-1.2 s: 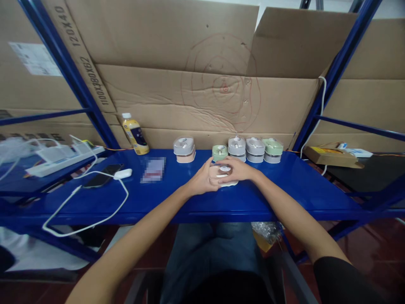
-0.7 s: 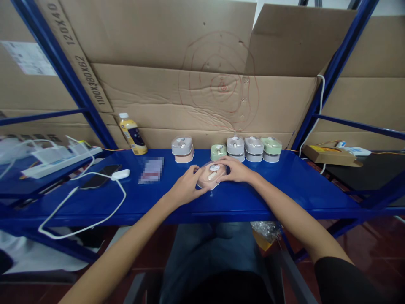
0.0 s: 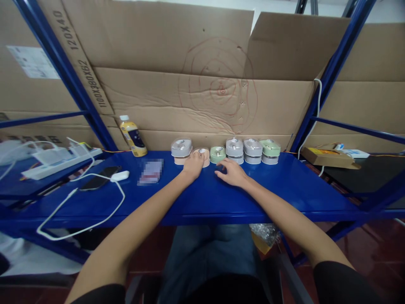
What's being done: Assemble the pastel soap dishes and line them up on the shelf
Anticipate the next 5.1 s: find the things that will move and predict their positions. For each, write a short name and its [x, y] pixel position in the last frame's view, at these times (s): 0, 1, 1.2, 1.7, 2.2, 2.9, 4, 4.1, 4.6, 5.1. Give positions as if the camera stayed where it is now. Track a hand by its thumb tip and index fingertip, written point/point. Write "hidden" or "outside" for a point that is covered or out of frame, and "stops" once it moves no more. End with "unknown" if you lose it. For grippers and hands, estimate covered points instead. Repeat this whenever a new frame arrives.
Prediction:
gray soap dish lid: [181, 147] [216, 168] [216, 175] [216, 173] [206, 155] [215, 175] [209, 140] [213, 142] [219, 146] [217, 146]
white soap dish base: [182, 155] [217, 179] [220, 186] [215, 180] [215, 180] [222, 185] hidden hidden hidden [218, 154]
left hand: [199, 160]/[202, 156] [215, 180]/[211, 155] [217, 190]/[216, 162] [213, 183]/[217, 175] [203, 165]/[204, 157] [218, 190]/[213, 162] [214, 147]/[200, 139] [217, 147]/[204, 140] [214, 141]/[209, 141] [191, 161]/[185, 154]
right hand: [216, 173]/[216, 167] [216, 179]/[217, 153] [215, 190]/[211, 163] [231, 159]/[234, 149] [235, 151]/[238, 143] [216, 188]/[207, 168] [237, 146]/[236, 144] [238, 145]/[236, 145] [240, 144]/[236, 147] [238, 145]/[235, 150]

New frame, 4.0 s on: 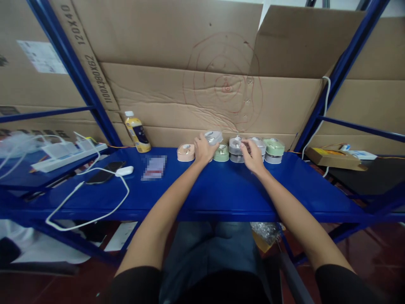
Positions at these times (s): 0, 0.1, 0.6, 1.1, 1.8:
gray soap dish lid: [213, 138] [217, 140] [223, 143] stops
pink soap dish: [186, 153] [186, 153] [186, 153] [186, 153] [217, 172]
left hand: [218, 144]/[204, 136] [221, 145]/[208, 137] [217, 139]/[213, 138] [195, 158]/[188, 151] [217, 187]/[217, 159]
right hand: [241, 144]/[240, 142] [242, 143]/[240, 143] [244, 142]/[240, 145] [243, 143]/[239, 148] [215, 188]/[212, 164]

